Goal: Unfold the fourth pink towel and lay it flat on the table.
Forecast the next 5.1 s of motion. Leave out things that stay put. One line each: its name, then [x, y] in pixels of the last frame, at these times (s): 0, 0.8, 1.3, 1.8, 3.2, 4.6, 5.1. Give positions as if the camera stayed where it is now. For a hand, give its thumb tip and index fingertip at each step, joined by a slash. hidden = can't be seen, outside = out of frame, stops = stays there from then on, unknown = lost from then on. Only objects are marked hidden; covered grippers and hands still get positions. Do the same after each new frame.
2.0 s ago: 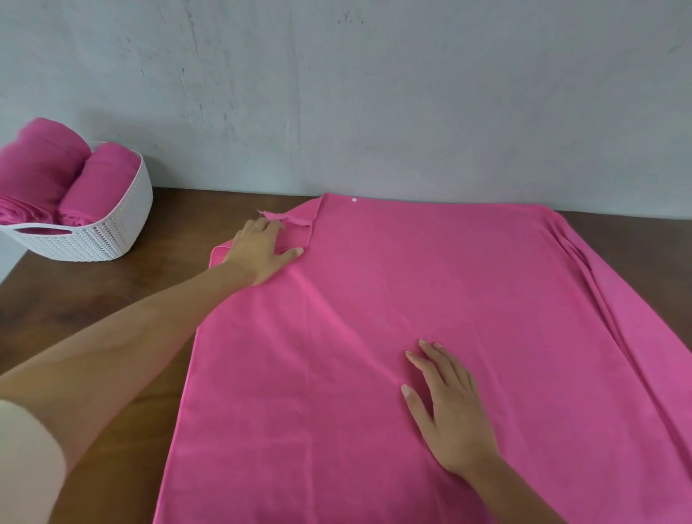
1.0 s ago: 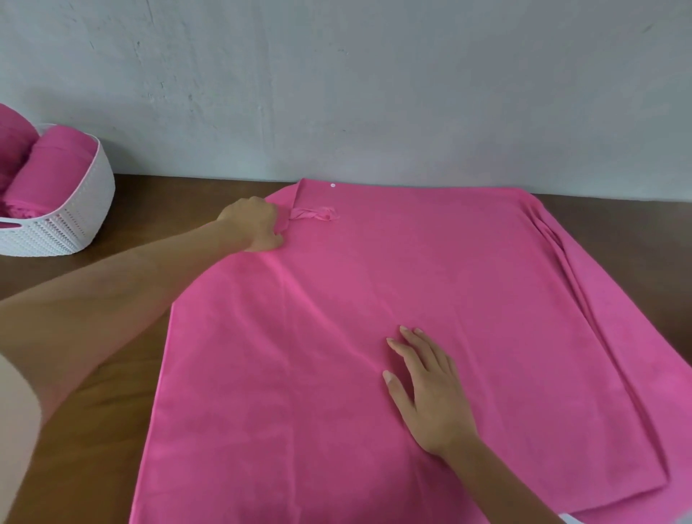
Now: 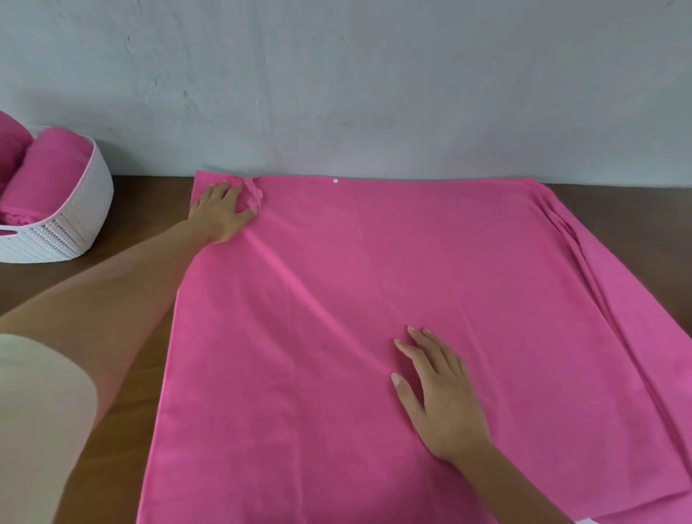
pink towel: [395, 330] [438, 341] [438, 341] [480, 342] [539, 334] [608, 360] [619, 359]
left hand: [254, 209]/[236, 186] [370, 305]/[366, 290] [622, 428]/[600, 394] [674, 439]/[620, 384] [652, 435]/[608, 389] [661, 433]/[624, 385] [664, 435]/[619, 384]
right hand: [398, 372]/[399, 340] [481, 405]/[473, 373] outside outside outside outside outside

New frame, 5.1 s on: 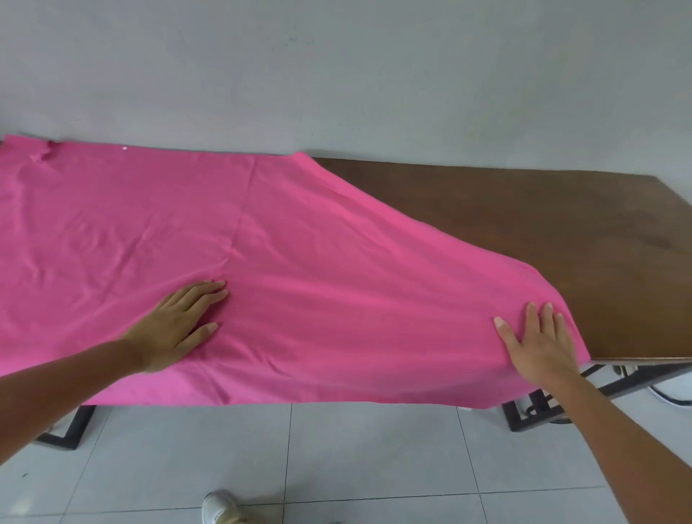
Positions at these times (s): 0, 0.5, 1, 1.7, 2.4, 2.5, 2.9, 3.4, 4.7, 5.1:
pink towel: [249, 276] [267, 274] [267, 274] [289, 244] [294, 242] [294, 245] [287, 248] [300, 241] [329, 243] [335, 260]
left hand: [216, 322]/[224, 290] [246, 304]/[249, 281] [320, 226]/[319, 206] [338, 221]/[335, 199] stops
right hand: [499, 320]/[533, 303] [492, 307]/[514, 291] [456, 251]/[463, 241] [444, 212]/[437, 216] [412, 234]/[410, 239] [415, 227]/[413, 232] [429, 231]/[433, 237] [462, 164]/[465, 172] [498, 146]/[498, 141] [439, 190]/[449, 183]

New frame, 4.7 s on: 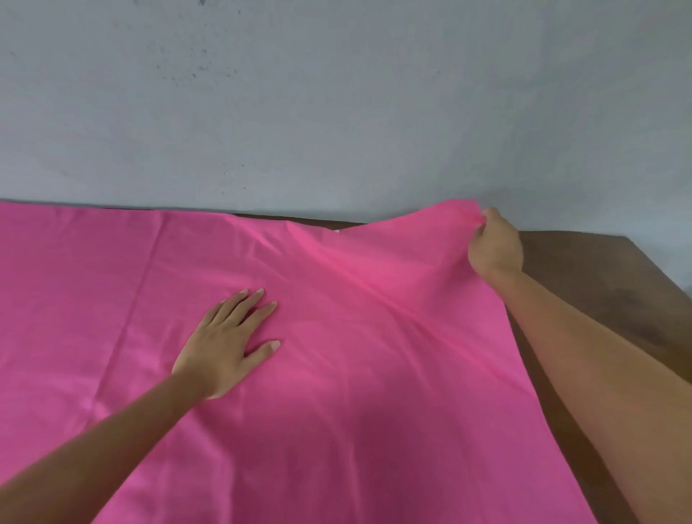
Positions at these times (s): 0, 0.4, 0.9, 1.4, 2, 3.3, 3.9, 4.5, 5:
pink towel: [259, 373] [273, 378] [256, 368] [252, 359] [252, 359] [252, 359] [370, 371] [345, 387] [244, 404]
left hand: [275, 339]/[272, 299] [276, 340]/[274, 300] [280, 320]/[274, 294] [293, 252]/[287, 227] [325, 274]/[325, 246] [499, 358]/[485, 357] [493, 339]/[498, 348] [483, 332]/[477, 328] [393, 351]/[378, 350]
right hand: [484, 229]/[484, 219] [410, 269]/[420, 256] [410, 263]/[422, 248] [404, 329]/[417, 304] [434, 378]/[444, 350] outside/[597, 515] outside outside outside

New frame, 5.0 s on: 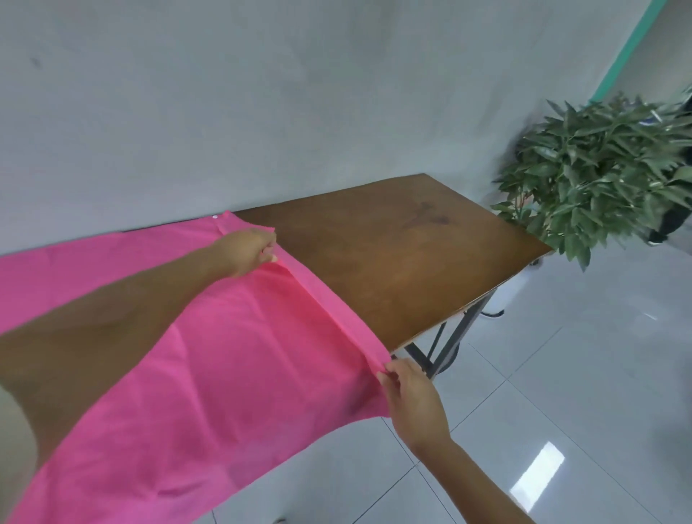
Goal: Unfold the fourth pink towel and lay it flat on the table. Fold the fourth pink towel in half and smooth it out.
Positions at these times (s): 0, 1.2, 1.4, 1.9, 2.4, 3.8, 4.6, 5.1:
pink towel: [184, 357] [86, 391] [67, 398] outside outside outside outside outside
left hand: [271, 258]/[258, 257] [140, 324]/[129, 318] [119, 327]/[110, 324] outside outside outside outside unknown
right hand: [382, 369]/[381, 380] [245, 498]/[237, 523] [210, 523]/outside outside outside unknown

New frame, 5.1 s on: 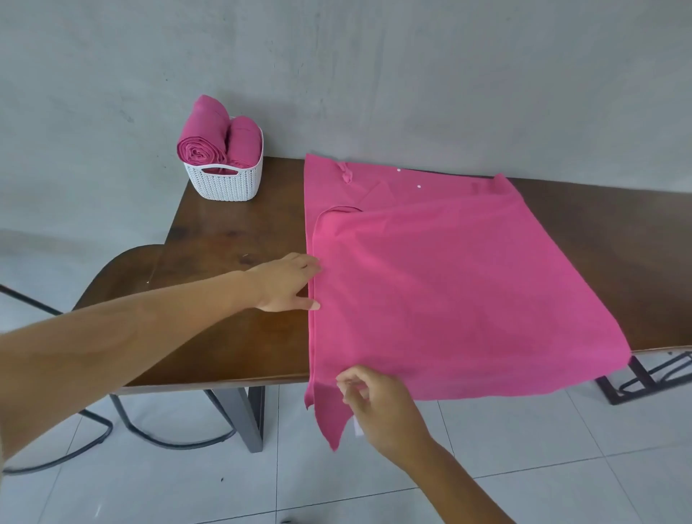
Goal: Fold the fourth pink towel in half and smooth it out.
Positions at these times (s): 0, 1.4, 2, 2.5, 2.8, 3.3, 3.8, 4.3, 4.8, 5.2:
pink towel: [443, 286] [440, 255] [442, 245] [433, 236] [423, 239] [417, 238] [417, 233] [424, 225] [424, 239] [429, 247]
left hand: [319, 302]/[321, 260] [404, 245]/[393, 234] [421, 223]/[395, 218] [354, 192]/[348, 193] [337, 192]/[331, 172] [327, 177]/[320, 184] [324, 158]/[322, 163] [331, 155]/[333, 158] [337, 186]/[339, 195] [335, 194]/[338, 202]
right hand: [344, 379]/[334, 382] [445, 214]/[438, 207] [439, 221]/[434, 219] [396, 176]/[390, 171] [362, 173]/[354, 174] [356, 177]/[354, 185] [368, 162]/[361, 167] [382, 126]/[377, 130] [398, 156]/[393, 160] [455, 185]/[452, 181]

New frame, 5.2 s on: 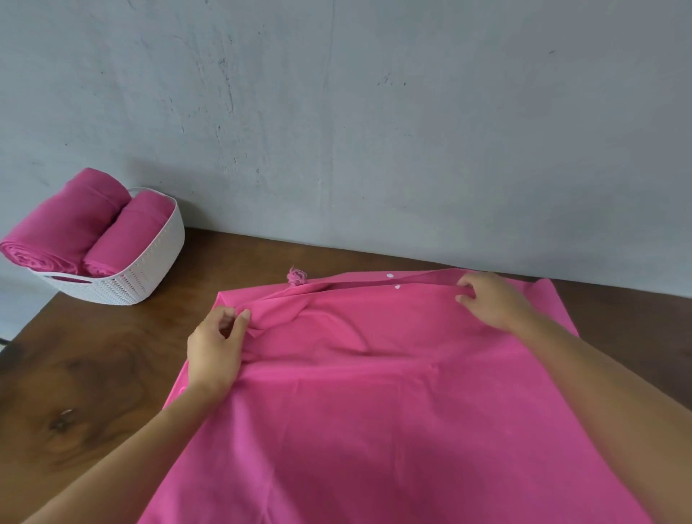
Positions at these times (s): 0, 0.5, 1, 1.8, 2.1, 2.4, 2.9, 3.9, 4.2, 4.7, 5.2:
pink towel: [384, 411] [379, 421] [379, 428] [381, 424] [384, 436] [379, 452] [376, 493] outside outside outside outside
left hand: [245, 313]/[246, 325] [246, 313]/[245, 323] [245, 314]/[245, 325] [244, 313]/[245, 325] [244, 314]/[241, 330] [226, 305]/[224, 321] [195, 309]/[198, 320] outside outside outside outside
right hand: [459, 297]/[459, 286] [482, 333]/[482, 334] [473, 319]/[472, 312] [527, 313]/[532, 323] [570, 317]/[557, 309] [609, 348]/[591, 334] [631, 396]/[625, 400] outside outside outside outside

